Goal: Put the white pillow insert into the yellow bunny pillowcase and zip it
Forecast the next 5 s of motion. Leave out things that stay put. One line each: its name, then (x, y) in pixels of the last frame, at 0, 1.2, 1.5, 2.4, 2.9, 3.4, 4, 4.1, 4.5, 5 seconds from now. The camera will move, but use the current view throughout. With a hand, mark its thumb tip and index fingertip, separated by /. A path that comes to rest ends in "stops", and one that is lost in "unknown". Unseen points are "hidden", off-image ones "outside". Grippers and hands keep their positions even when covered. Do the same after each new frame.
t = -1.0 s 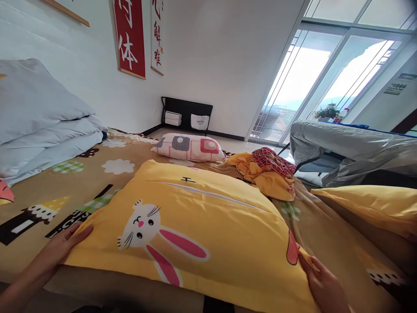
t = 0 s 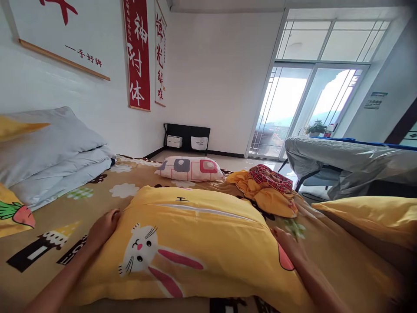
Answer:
yellow bunny pillowcase with pillow inside: (195, 241) (198, 243) (200, 246) (204, 246) (196, 240) (196, 230) (192, 225) (190, 237) (189, 252) (190, 250)
left hand: (122, 209)/(121, 207) (180, 214)/(174, 220) (181, 207)/(173, 219) (172, 214)/(174, 213) (171, 206)/(174, 204) (172, 178)/(171, 185) (170, 174)/(166, 181) (173, 186)/(166, 195) (170, 203)/(156, 213) (173, 206)/(159, 217)
right hand: (269, 225)/(271, 232) (236, 220)/(239, 228) (235, 222)/(238, 230) (247, 228)/(239, 224) (236, 215)/(235, 215) (236, 193)/(236, 194) (233, 189)/(236, 194) (228, 199)/(232, 207) (236, 227)/(245, 232) (250, 222)/(254, 231)

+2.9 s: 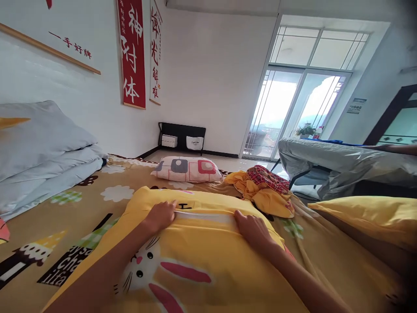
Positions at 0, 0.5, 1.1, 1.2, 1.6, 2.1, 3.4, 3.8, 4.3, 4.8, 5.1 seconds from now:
yellow bunny pillowcase with pillow inside: (199, 248) (199, 238) (196, 233) (193, 245) (192, 262) (193, 259) (190, 235) stops
left hand: (172, 210)/(174, 209) (173, 181)/(171, 188) (171, 177)/(167, 185) (174, 190)/(166, 199) (171, 208)/(155, 219) (174, 212)/(158, 224) (258, 257)/(260, 249) (261, 260)/(265, 249) (260, 264)/(264, 248) stops
right hand: (239, 219)/(238, 218) (240, 197)/(240, 198) (237, 192)/(240, 198) (232, 203)/(236, 211) (241, 232)/(250, 237) (255, 227)/(258, 235) (278, 255)/(269, 257) (270, 238)/(268, 246) (271, 241)/(271, 245) (271, 245)/(270, 245) (272, 246)/(270, 247)

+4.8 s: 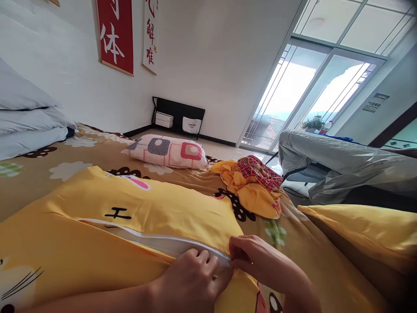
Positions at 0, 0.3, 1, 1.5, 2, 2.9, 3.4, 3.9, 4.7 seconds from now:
yellow bunny pillowcase with pillow inside: (132, 242) (132, 242) (135, 240) (141, 238) (142, 238) (142, 238) (140, 237) (140, 238) (136, 246)
left hand: (217, 291)/(228, 268) (217, 292)/(226, 270) (218, 279)/(221, 269) (248, 264)/(238, 258) (234, 253)/(232, 258) (221, 249)/(221, 255) (216, 248)/(212, 255) (208, 251)/(207, 257) (167, 231)/(159, 243)
right hand: (239, 263)/(238, 264) (239, 264)/(236, 266) (235, 256)/(238, 259) (242, 252)/(244, 256) (243, 272)/(244, 257) (240, 272)/(246, 267) (229, 267)/(221, 264) (234, 271)/(212, 270) (202, 273)/(183, 258)

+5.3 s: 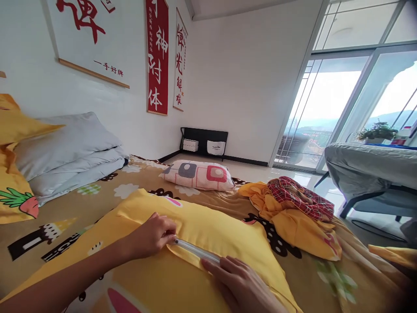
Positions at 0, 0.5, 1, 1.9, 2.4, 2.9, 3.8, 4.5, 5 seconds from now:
yellow bunny pillowcase with pillow inside: (176, 258) (150, 255) (148, 245) (146, 250) (145, 249) (145, 249) (148, 250) (150, 251) (159, 257)
left hand: (175, 236)/(169, 243) (161, 231)/(154, 238) (153, 229)/(146, 237) (127, 222)/(123, 228) (120, 217)/(115, 226) (118, 214)/(121, 222) (119, 214)/(112, 219) (128, 231)/(129, 225) (135, 212)/(130, 219)

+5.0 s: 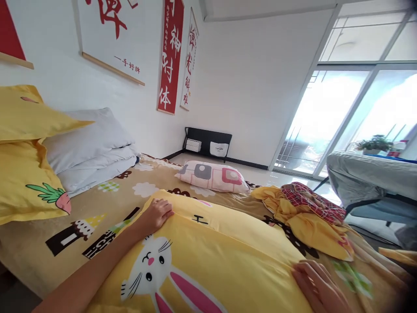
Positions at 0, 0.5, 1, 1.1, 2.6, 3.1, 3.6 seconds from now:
yellow bunny pillowcase with pillow inside: (205, 256) (225, 287) (244, 274) (243, 273) (215, 265) (223, 258) (232, 248)
right hand: (292, 272)/(293, 270) (292, 252)/(299, 269) (315, 224)/(322, 246) (318, 224)/(323, 244) (271, 225)/(269, 229) unknown

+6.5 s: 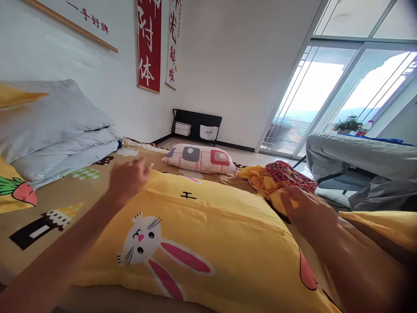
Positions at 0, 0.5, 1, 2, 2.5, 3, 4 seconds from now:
left hand: (150, 170)/(144, 171) (172, 180)/(168, 177) (171, 181)/(165, 177) (171, 181)/(165, 177) (171, 181)/(166, 177) (156, 184)/(154, 181) (151, 186)/(149, 182)
right hand: (273, 185)/(272, 184) (233, 193)/(232, 192) (245, 197)/(242, 194) stops

